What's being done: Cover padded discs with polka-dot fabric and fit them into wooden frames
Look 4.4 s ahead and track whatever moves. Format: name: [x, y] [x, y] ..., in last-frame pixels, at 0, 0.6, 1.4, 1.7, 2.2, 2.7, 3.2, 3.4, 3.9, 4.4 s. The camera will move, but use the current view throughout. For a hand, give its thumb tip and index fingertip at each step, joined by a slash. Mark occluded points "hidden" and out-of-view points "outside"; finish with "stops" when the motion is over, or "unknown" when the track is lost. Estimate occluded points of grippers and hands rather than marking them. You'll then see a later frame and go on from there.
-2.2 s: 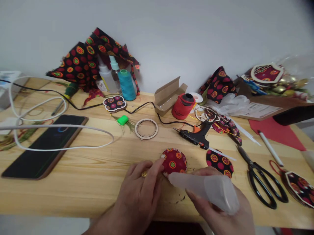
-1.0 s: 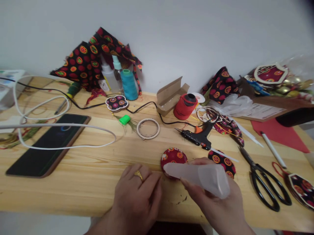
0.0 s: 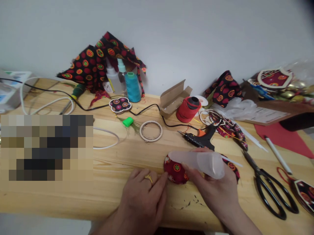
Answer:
translucent plastic glue bottle: [199, 162] [202, 161] [198, 171] [201, 176] [202, 180] [204, 183] [206, 186] [208, 189] [217, 198] [210, 189]
left hand: [162, 184]/[169, 174] [162, 184]/[169, 174] [161, 185]/[168, 176] [162, 184]/[169, 176] [158, 179]/[166, 167] stops
right hand: [187, 163]/[192, 156] [188, 161]/[194, 155] [186, 172]/[192, 163] [185, 175]/[192, 166] [187, 181]/[194, 170] [188, 182]/[195, 171] [189, 186]/[196, 175] [190, 191]/[198, 178] [199, 198]/[207, 186] [193, 189]/[200, 178]

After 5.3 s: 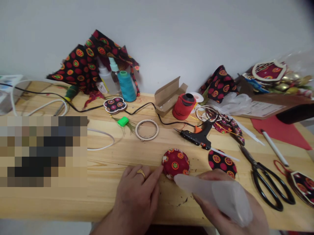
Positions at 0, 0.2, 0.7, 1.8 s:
translucent plastic glue bottle: [216, 185] [219, 185] [200, 157] [208, 155]

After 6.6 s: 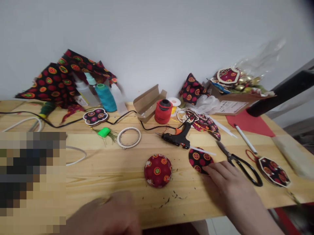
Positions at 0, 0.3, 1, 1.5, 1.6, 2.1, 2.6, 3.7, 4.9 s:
black polka-dot fabric circle: [202, 160] [201, 158] [168, 196] [163, 187] [152, 197] [162, 208] [159, 182] [159, 165] [157, 166]
right hand: [209, 171]/[202, 170] [204, 168]/[201, 172] [183, 182]/[180, 192] [178, 205]/[165, 205] [172, 213]/[162, 212] [169, 191]/[171, 197] [168, 170]/[170, 176] [168, 156]/[168, 160] [166, 167]/[157, 159]

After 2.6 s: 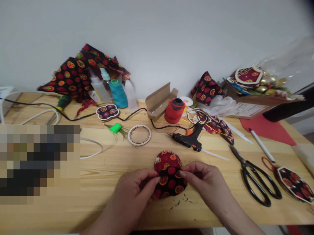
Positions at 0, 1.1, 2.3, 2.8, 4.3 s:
black polka-dot fabric circle: [170, 182] [169, 165] stops
left hand: [160, 177]/[163, 182] [158, 158]/[155, 166] [161, 171]/[170, 157] [162, 172]/[171, 160] [162, 176]/[167, 173]
right hand: [180, 172]/[181, 177] [178, 156]/[178, 161] [178, 168]/[169, 159] [177, 167]/[169, 160] [175, 182]/[174, 175]

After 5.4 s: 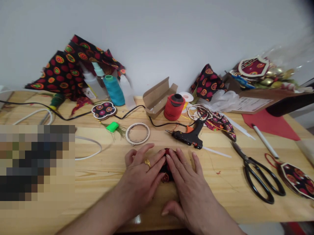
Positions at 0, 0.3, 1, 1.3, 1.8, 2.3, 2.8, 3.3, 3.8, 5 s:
left hand: [161, 169]/[169, 157] [160, 168]/[167, 156] [156, 165]/[163, 158] [159, 169]/[169, 155] [162, 172]/[174, 161] [153, 174]/[164, 171] [155, 174]/[164, 173] [166, 181]/[173, 159] [158, 180]/[167, 170] [173, 193]/[179, 167]
right hand: [159, 208]/[168, 158] [160, 207]/[169, 155] [157, 195]/[164, 153] [174, 186]/[184, 147] [170, 207]/[175, 162] [158, 218]/[165, 159] [160, 216]/[164, 158] [190, 189]/[195, 151] [161, 207]/[164, 159] [175, 152]/[171, 156]

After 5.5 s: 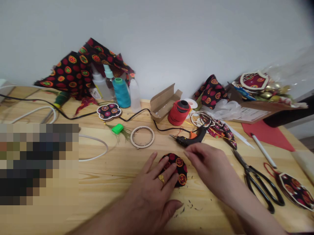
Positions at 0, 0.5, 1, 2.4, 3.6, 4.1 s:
left hand: [180, 200]/[181, 175] [155, 166]/[165, 151] [160, 191]/[160, 162] [165, 181]/[167, 162] [171, 189]/[176, 177] [169, 193]/[175, 183]

